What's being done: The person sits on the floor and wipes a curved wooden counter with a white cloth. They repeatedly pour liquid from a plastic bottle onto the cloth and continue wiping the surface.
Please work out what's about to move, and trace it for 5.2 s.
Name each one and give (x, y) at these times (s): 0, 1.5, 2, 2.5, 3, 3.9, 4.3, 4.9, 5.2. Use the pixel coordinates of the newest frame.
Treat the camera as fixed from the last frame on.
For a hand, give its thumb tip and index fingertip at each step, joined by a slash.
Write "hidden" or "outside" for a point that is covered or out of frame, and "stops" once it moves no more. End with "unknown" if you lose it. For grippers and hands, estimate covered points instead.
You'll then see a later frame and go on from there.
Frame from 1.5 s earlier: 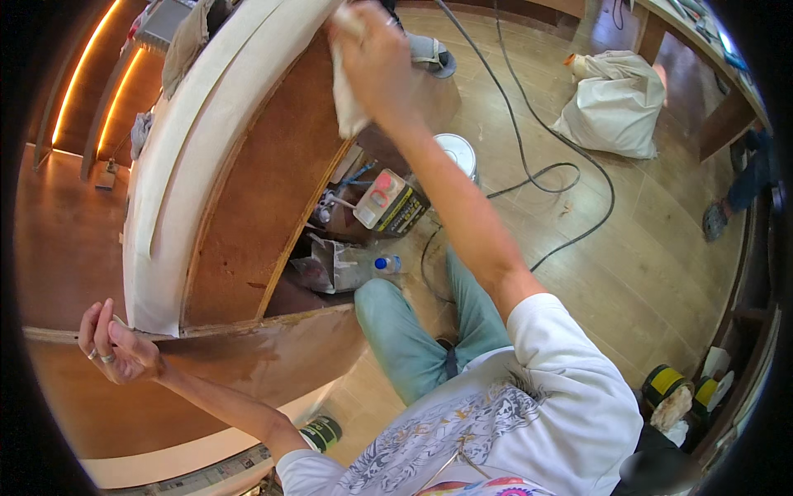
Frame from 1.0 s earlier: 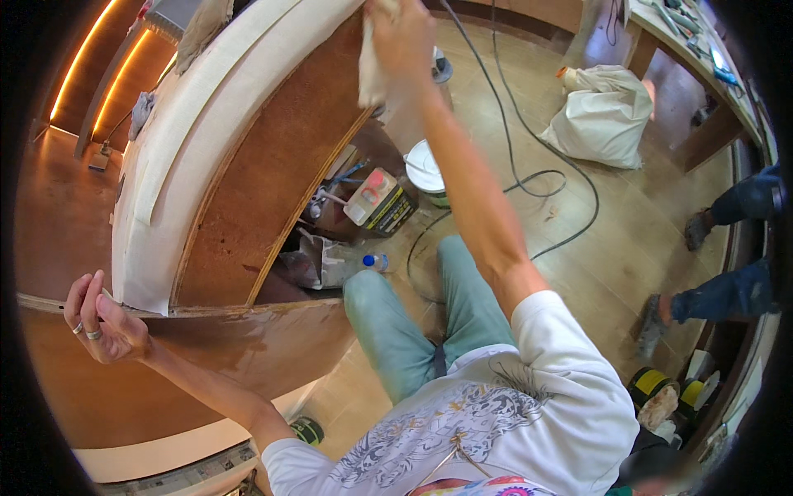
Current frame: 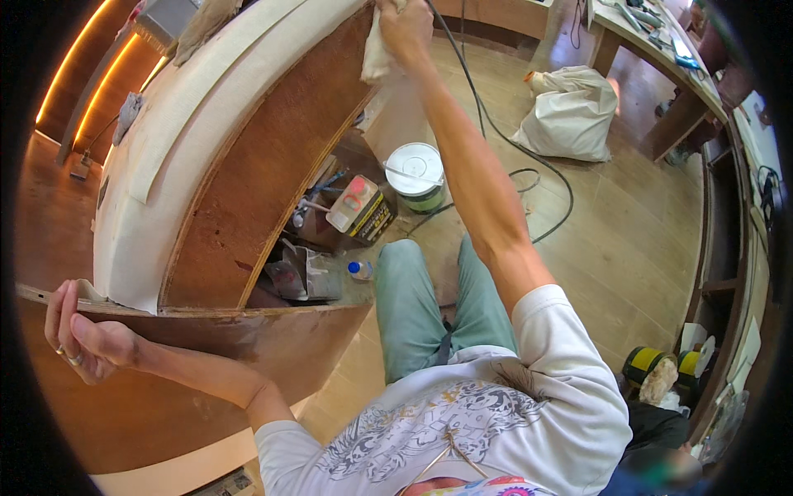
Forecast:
white cloth: (377, 50) (357, 88) (368, 78) (389, 52) (355, 90) (379, 52) (374, 65) (391, 121) (388, 203)
left hand: (70, 322)/(63, 286) (72, 317)/(64, 286) (72, 317)/(65, 287) (71, 313)/(67, 284) (66, 320)/(61, 293) (72, 312)/(67, 283) (73, 314)/(68, 286) (108, 347)/(105, 312) (392, 198)/(364, 156)
right hand: (378, 5)/outside (353, 34)/(368, 20) (359, 24)/(372, 11) (381, 10)/(388, 1) (347, 38)/(361, 29) (378, 17)/(388, 13) (366, 21)/(380, 17) (381, 86)/(382, 78) (391, 166)/(373, 141)

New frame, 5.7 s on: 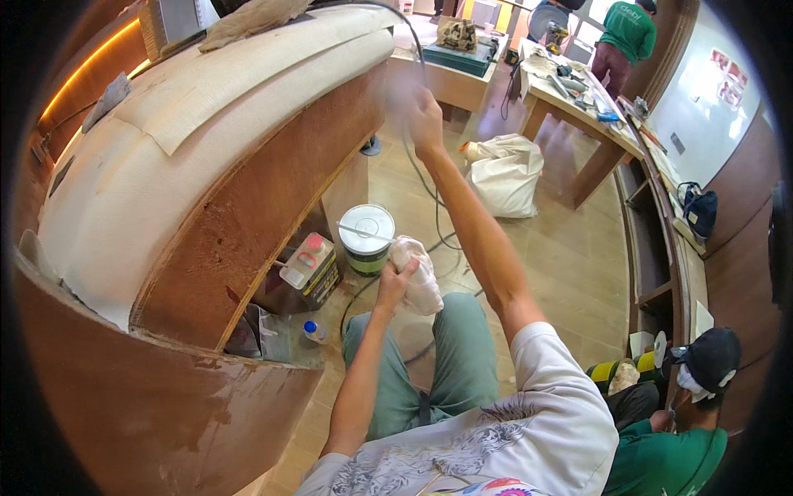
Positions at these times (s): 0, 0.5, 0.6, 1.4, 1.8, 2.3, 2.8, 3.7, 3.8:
white cloth: (418, 275) (424, 292) (428, 288) (404, 294) (392, 305) (401, 342) (352, 337) (377, 331) (377, 331)
small plastic bottle with blue cap: (316, 332) (316, 332) (316, 332) (316, 332) (316, 332) (316, 332) (311, 315) (407, 90) (407, 90)
left hand: (416, 260)/(412, 254) (428, 276)/(424, 272) (434, 274)/(430, 269) (407, 287)/(401, 278) (394, 301)/(388, 290) (408, 343)/(399, 325) (343, 333)/(336, 317) (376, 325)/(374, 309) (377, 325)/(374, 309)
right hand: (405, 94)/(406, 85) (384, 68)/(381, 67) (389, 65)/(385, 67) (416, 135)/(415, 138) (394, 147)/(392, 149) (360, 317)/(340, 303) (334, 317)/(329, 294) (444, 108)/(444, 57) (444, 106)/(442, 55)

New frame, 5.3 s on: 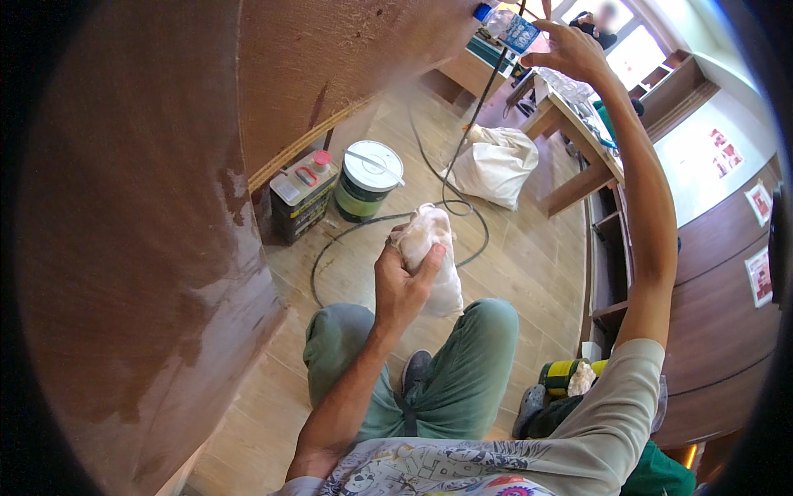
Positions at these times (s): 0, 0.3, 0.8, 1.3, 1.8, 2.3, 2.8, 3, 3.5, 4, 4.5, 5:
white cloth: (431, 257) (437, 259) (432, 259) (424, 257) (430, 257) (424, 251) (424, 253) (423, 255) (420, 258) (437, 268) (451, 277) (408, 272)
small plastic bottle with blue cap: (512, 30) (520, 32) (512, 28) (504, 23) (517, 26) (521, 30) (515, 34) (500, 50) (403, 221) (369, 225) (390, 246) (364, 250)
left hand: (439, 247)/(429, 229) (448, 250)/(436, 230) (442, 249)/(430, 229) (435, 248)/(420, 228) (440, 249)/(427, 229) (433, 244)/(420, 226) (435, 247)/(421, 227) (437, 248)/(423, 229) (432, 254)/(419, 237) (448, 269)/(436, 253) (462, 283)/(449, 260) (418, 271)/(404, 253)
right hand: (525, 62)/(534, 23) (534, 63)/(543, 23) (529, 60)/(536, 19) (515, 55)/(524, 16) (537, 54)/(544, 20) (530, 59)/(541, 23) (515, 61)/(531, 28) (504, 78)/(517, 44) (396, 245)/(396, 216) (366, 242)/(366, 218) (390, 256)/(386, 239) (363, 268)/(363, 242)

